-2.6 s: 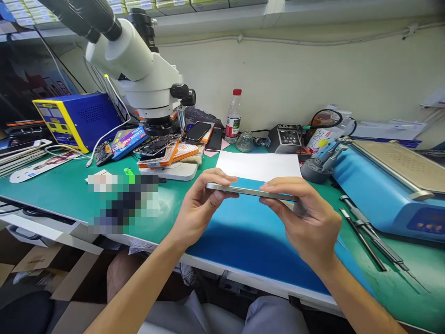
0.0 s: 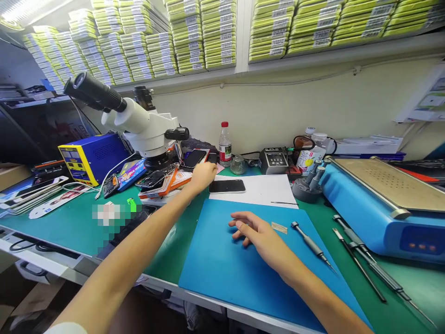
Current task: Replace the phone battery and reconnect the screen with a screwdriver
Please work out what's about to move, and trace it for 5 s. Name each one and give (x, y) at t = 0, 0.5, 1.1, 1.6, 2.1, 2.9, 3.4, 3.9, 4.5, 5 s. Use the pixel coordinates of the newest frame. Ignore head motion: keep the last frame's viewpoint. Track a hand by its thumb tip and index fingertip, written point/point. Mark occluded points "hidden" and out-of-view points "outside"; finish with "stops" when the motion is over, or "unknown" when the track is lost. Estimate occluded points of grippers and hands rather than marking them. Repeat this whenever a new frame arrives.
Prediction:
white dual-camera smartphone: (195, 158) (199, 157) (214, 165) (250, 204) (246, 204) (256, 232) (246, 215) (242, 214) (248, 247) (246, 247)
black phone case: (195, 160) (199, 159) (219, 177) (251, 207) (246, 207) (256, 199) (249, 178) (221, 180) stops
left hand: (217, 172)/(215, 167) (202, 168)/(198, 161) (213, 173)/(223, 163) (242, 224)/(243, 194) (238, 221)/(231, 187) (216, 217)/(234, 223) (239, 223)/(242, 217) (238, 222)/(239, 200) (240, 250)/(254, 226) (228, 263)/(222, 229)
right hand: (234, 219)/(229, 217) (234, 221)/(229, 218) (254, 199)/(246, 198) (267, 194)/(257, 193) (263, 196)/(253, 197) (274, 197)/(268, 190) (264, 162)/(259, 166) unknown

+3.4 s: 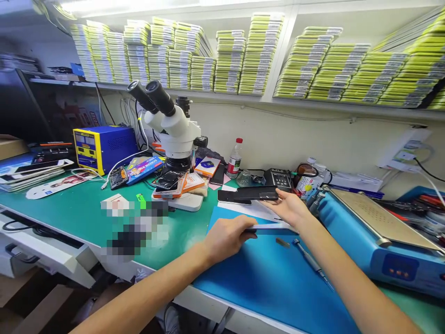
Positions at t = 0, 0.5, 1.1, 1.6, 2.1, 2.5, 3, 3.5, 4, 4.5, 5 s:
white dual-camera smartphone: (257, 227) (253, 225) (259, 258) (256, 258) (256, 252) (267, 257) (280, 265) (261, 242) (257, 241) (261, 243) (260, 243)
black phone case: (258, 194) (231, 191) stops
gray precision screwdriver with silver cap: (339, 256) (339, 256) (339, 256) (339, 256) (339, 256) (339, 256) (339, 256) (339, 256) (339, 256) (339, 256) (329, 258)
left hand: (253, 233)/(256, 229) (252, 232)/(251, 212) (251, 259)/(263, 238) (239, 270)/(232, 237) (248, 269)/(246, 223) (298, 310)/(276, 228) (317, 327)/(296, 241) (269, 240)/(254, 214) (268, 248)/(255, 229) (265, 248)/(256, 225) (266, 249)/(257, 225)

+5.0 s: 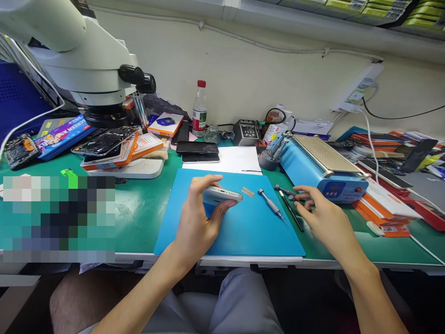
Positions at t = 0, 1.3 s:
white dual-camera smartphone: (222, 196) (211, 201)
gray precision screwdriver with silver cap: (287, 193) (272, 182)
left hand: (231, 199)/(220, 177) (224, 199)/(211, 194)
right hand: (298, 202)/(293, 190) (266, 182)/(265, 182)

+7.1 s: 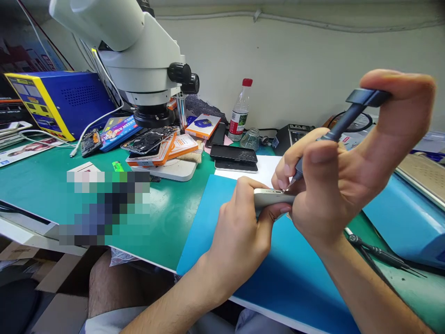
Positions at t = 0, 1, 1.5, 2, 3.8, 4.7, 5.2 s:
white dual-camera smartphone: (273, 198) (275, 200) (284, 208) (290, 239) (292, 219) (290, 214) (288, 210)
dark gray precision screwdriver: hidden (337, 136) (348, 152) (290, 152) (431, 156) (367, 155) (352, 148)
left hand: (281, 202)/(268, 193) (282, 205)/(267, 196) (289, 212)/(271, 200) (291, 235)/(279, 227) (288, 217)/(287, 174) (288, 218)/(299, 173) (290, 215)/(297, 172)

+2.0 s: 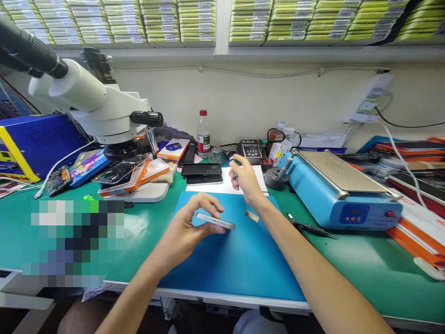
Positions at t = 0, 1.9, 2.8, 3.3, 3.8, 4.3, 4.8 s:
white dual-camera smartphone: (216, 223) (220, 208) (221, 205) (221, 202) (218, 202) (210, 210) (185, 156)
dark gray precision screwdriver: (236, 162) (243, 163) (223, 166) (219, 163) (210, 166) (238, 160) (223, 183)
left hand: (227, 223)/(219, 218) (229, 211)/(223, 180) (230, 212)/(228, 178) (230, 209)/(227, 178) (223, 212)/(226, 191) (221, 219)/(217, 200) (187, 150)/(184, 147)
right hand: (231, 161)/(231, 155) (234, 159)/(243, 132) (217, 164)/(219, 137) (215, 162)/(215, 130) (215, 160)/(208, 131) (231, 160)/(236, 152) (217, 191)/(221, 183)

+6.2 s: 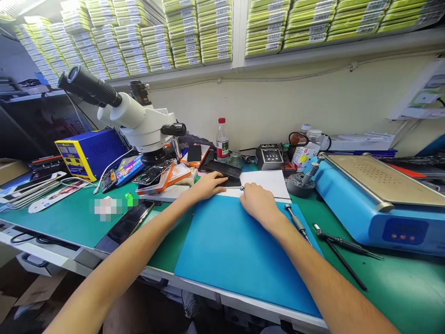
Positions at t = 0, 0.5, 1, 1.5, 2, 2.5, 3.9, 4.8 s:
pale green smartphone: (227, 183) (225, 180) (217, 188) (228, 203) (228, 204) (219, 206) (228, 231) (228, 231)
dark gray precision screwdriver: (244, 190) (247, 191) (250, 190) (259, 206) (248, 219) (231, 224) hidden (299, 217)
small metal razor blade: (265, 222) (265, 222) (265, 222) (265, 222) (265, 222) hidden (257, 211) (205, 215)
left hand: (224, 188)/(226, 180) (225, 190)/(223, 169) (214, 170)/(228, 191) (223, 179)/(236, 202) (242, 209)/(236, 186) (224, 187)/(226, 198) (219, 194)/(215, 204) (210, 191)/(210, 190)
right hand: (240, 199)/(244, 190) (243, 198)/(248, 189) (242, 199)/(245, 191) (248, 194)/(241, 188) (236, 187)/(231, 184) (236, 228)/(240, 219) (256, 209)/(257, 207) (213, 211)/(209, 213)

